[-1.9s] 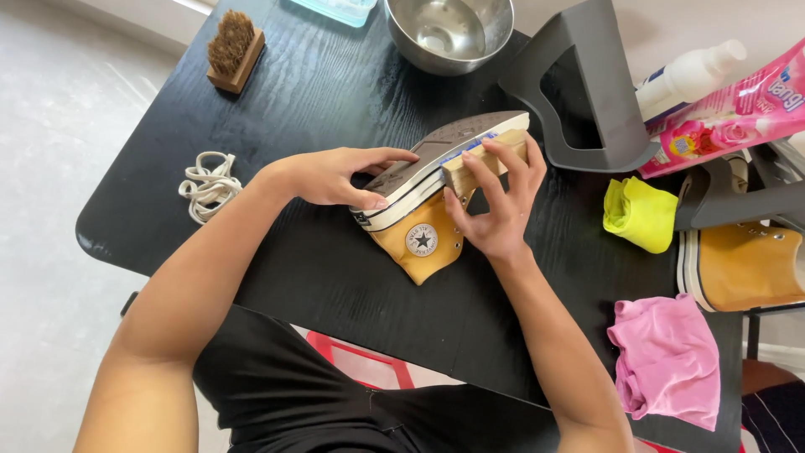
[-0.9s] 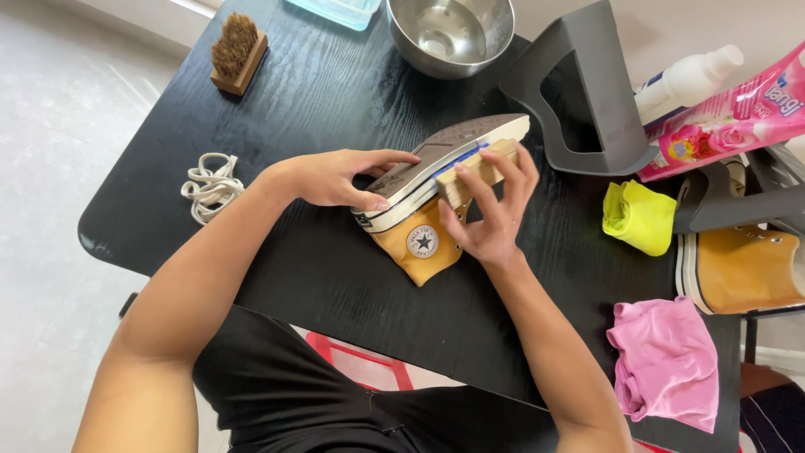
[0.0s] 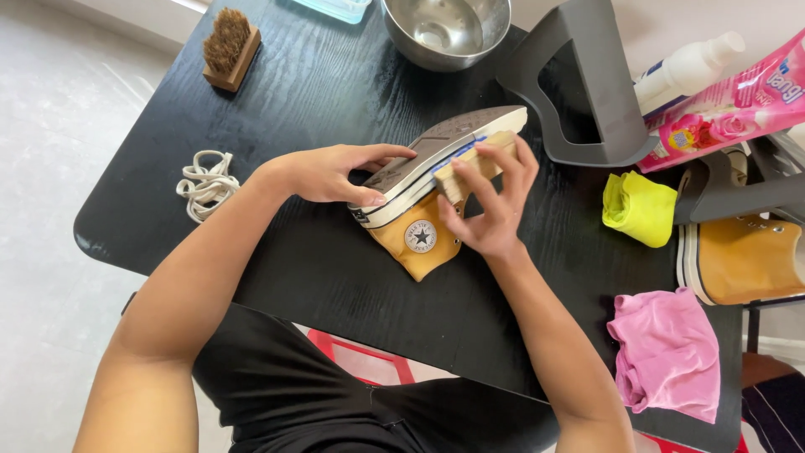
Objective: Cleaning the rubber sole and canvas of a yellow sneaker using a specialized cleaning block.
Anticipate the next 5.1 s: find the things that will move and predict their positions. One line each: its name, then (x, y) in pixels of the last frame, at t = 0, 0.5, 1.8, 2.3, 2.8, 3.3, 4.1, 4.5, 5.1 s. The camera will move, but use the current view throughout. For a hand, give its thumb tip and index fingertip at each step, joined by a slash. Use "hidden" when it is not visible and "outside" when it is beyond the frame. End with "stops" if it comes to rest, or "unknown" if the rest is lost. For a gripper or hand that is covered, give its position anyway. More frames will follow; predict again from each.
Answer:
wooden scrub brush with blue bristles: (474, 165) (452, 175) (479, 161) (479, 158) (477, 162) (473, 164) (489, 159) (491, 158) (482, 161)
right hand: (440, 193)/(453, 163) (421, 207)/(433, 178) (443, 189)/(460, 162) (444, 187)/(460, 160) (442, 190)/(456, 163) (440, 193)/(453, 166) (448, 183)/(468, 157) (454, 180)/(475, 155) (446, 184)/(464, 160)

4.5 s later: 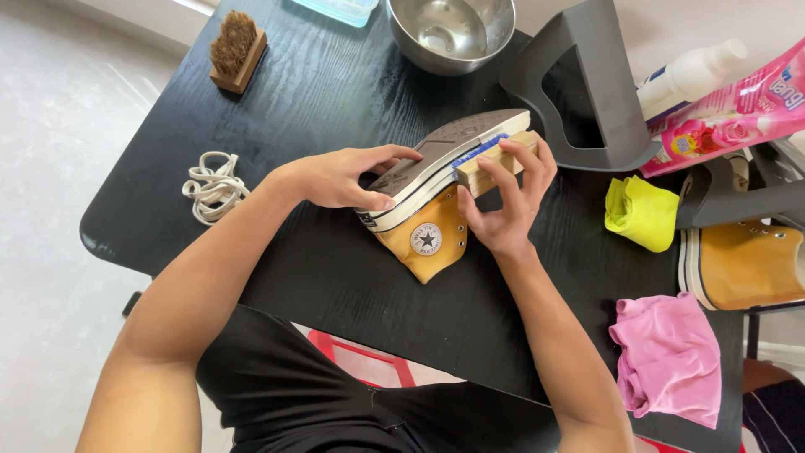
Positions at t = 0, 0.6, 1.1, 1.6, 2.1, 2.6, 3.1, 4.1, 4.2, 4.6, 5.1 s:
wooden scrub brush with blue bristles: (496, 161) (487, 164) (489, 162) (504, 157) (488, 163) (475, 167) (495, 160) (501, 156) (484, 163) (498, 159) (490, 160)
left hand: (392, 208)/(418, 157) (398, 210)/(419, 157) (407, 223)/(417, 154) (402, 215)/(419, 150) (398, 209)/(416, 147) stops
right hand: (459, 183)/(480, 158) (451, 186)/(468, 163) (453, 186)/(472, 163) (467, 177)/(489, 150) (449, 190)/(467, 162) (437, 196)/(456, 167) (453, 185)/(473, 157) (460, 176)/(483, 149) (443, 188)/(463, 162) (456, 180)/(477, 152) (449, 183)/(468, 156)

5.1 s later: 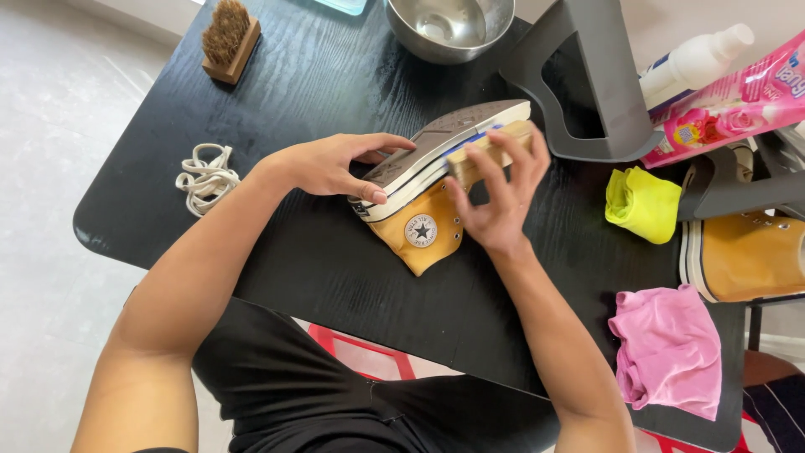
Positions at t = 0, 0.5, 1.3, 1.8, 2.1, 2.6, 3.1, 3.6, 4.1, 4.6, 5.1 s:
wooden scrub brush with blue bristles: (488, 151) (482, 155) (483, 156) (493, 152) (458, 167) (469, 162) (476, 157) (486, 154) (472, 160) (480, 155) (473, 160)
right hand: (447, 175)/(466, 146) (442, 179)/(460, 152) (446, 179)/(462, 151) (456, 175)/(474, 146) (424, 199)/(437, 170) (434, 192)/(448, 163) (439, 185)/(453, 154) (443, 173)/(461, 145) (428, 186)/(489, 141) (435, 174)/(475, 145) (432, 183)/(457, 155)

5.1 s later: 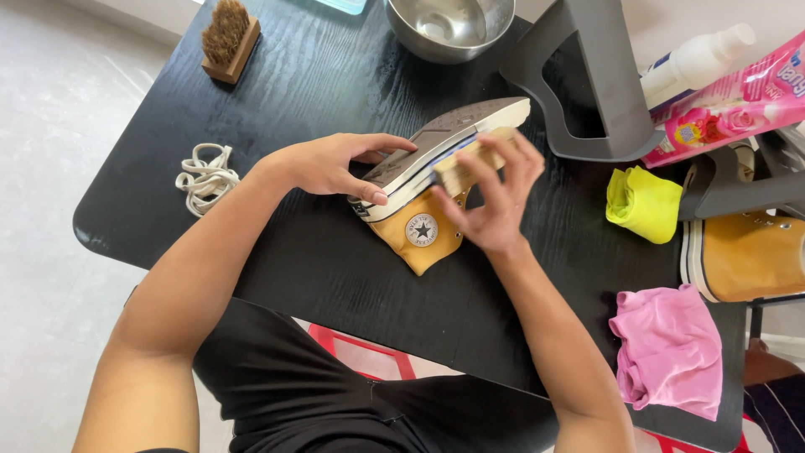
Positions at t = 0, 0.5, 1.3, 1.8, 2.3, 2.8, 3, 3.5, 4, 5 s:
wooden scrub brush with blue bristles: (474, 160) (489, 153) (436, 184) (446, 171) (477, 155) (487, 153) (450, 175) (453, 171) (469, 161) (480, 153)
left hand: (388, 206)/(411, 146) (391, 207)/(412, 145) (388, 205)/(412, 146) (393, 189)/(412, 150) stops
right hand: (433, 183)/(458, 155) (441, 175)/(472, 144) (402, 227)/(421, 187) (413, 206)/(434, 172) (435, 183)/(461, 152) (446, 175)/(471, 146) (414, 211)/(433, 179) (415, 203)/(435, 173) (429, 188)/(452, 158) (441, 182)/(466, 151)

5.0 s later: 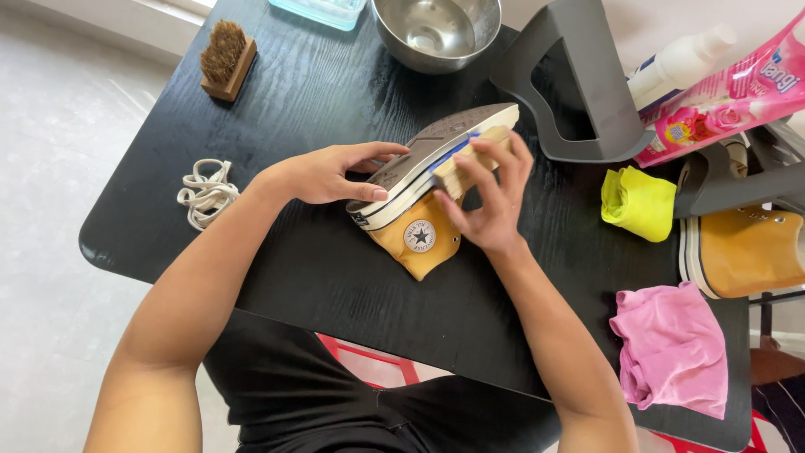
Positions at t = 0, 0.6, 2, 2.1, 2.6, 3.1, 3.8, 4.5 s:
wooden scrub brush with blue bristles: (472, 160) (486, 156) (458, 172) (469, 162) (456, 172) (476, 161) (460, 166) (475, 154)
left hand: (389, 199)/(405, 150) (391, 199)/(407, 148) (390, 199)/(405, 149) (387, 199)/(403, 147) (389, 199)/(406, 149) (387, 202)/(404, 144) (379, 219)/(402, 141) (383, 219)/(408, 142)
right hand: (435, 189)/(458, 158) (445, 180)/(471, 148) (418, 209)/(456, 157) (427, 191)/(463, 150) (421, 220)/(429, 173) (434, 188)/(450, 154) (420, 200)/(449, 168) (435, 186)/(459, 159)

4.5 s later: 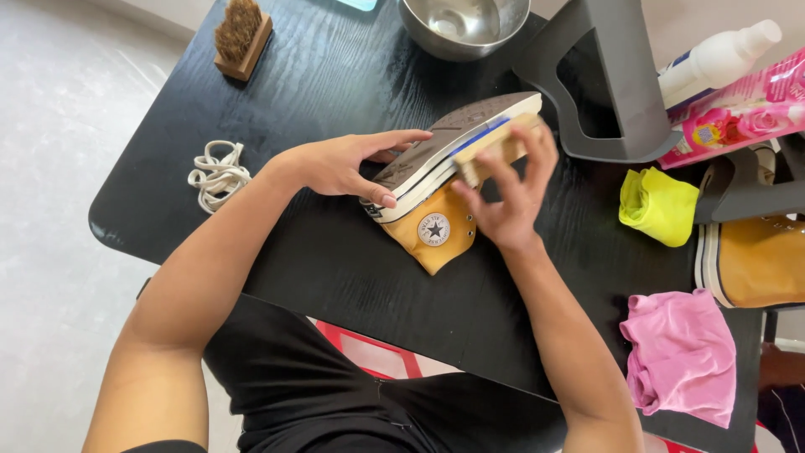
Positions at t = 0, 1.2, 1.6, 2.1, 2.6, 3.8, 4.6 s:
wooden scrub brush with blue bristles: (496, 147) (483, 162) (487, 155) (466, 160) (433, 180) (455, 161) (447, 177)
left hand: (398, 212)/(426, 132) (401, 208)/(426, 132) (399, 209)/(425, 132) (397, 210)/(423, 133) (373, 240)/(430, 144) stops
right hand: (451, 179)/(479, 152) (445, 193)/(469, 159) (448, 183)/(478, 148) (425, 195)/(453, 156) (405, 226)/(425, 182) (422, 194)/(449, 154) (421, 221)/(435, 181)

